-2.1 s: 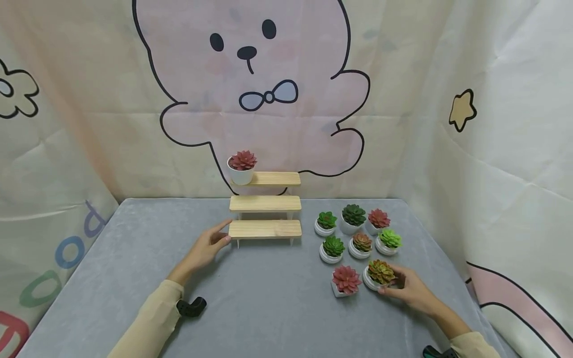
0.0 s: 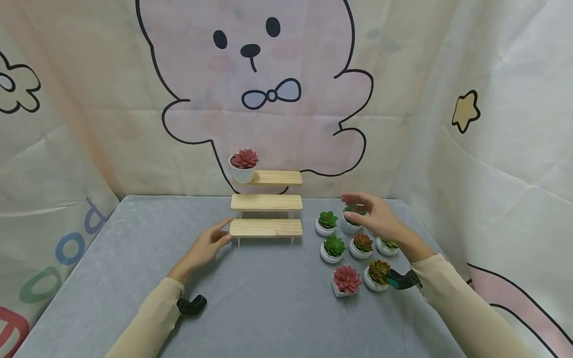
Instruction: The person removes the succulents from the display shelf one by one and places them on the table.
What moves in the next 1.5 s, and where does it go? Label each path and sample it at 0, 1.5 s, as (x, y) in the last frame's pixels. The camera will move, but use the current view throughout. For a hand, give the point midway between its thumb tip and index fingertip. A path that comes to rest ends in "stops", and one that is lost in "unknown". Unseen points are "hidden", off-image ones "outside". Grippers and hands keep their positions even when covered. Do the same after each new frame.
right hand: (347, 205) (264, 165)

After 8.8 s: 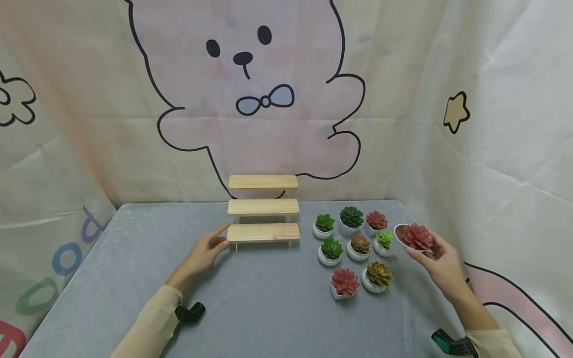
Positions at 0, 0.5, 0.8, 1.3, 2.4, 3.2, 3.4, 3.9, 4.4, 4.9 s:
dark red succulent in large round white pot: (413, 240) (419, 255) (416, 262) (416, 266) (411, 264) stops
right hand: (419, 240) (428, 254) (425, 260) (425, 265) (420, 264) (418, 265) (418, 264) (420, 264) (433, 264) (452, 254)

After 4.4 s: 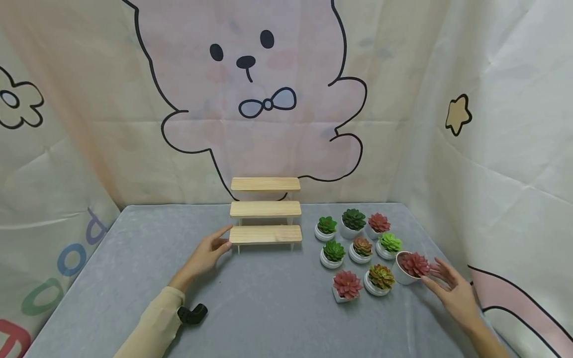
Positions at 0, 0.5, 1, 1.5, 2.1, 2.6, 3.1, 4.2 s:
left hand: (234, 235) (234, 235) (234, 234) (234, 234) (232, 233) (228, 229) (222, 223) (218, 214)
right hand: (436, 267) (455, 257) (452, 245) (430, 233) (408, 232) (397, 225) (383, 217) (353, 202)

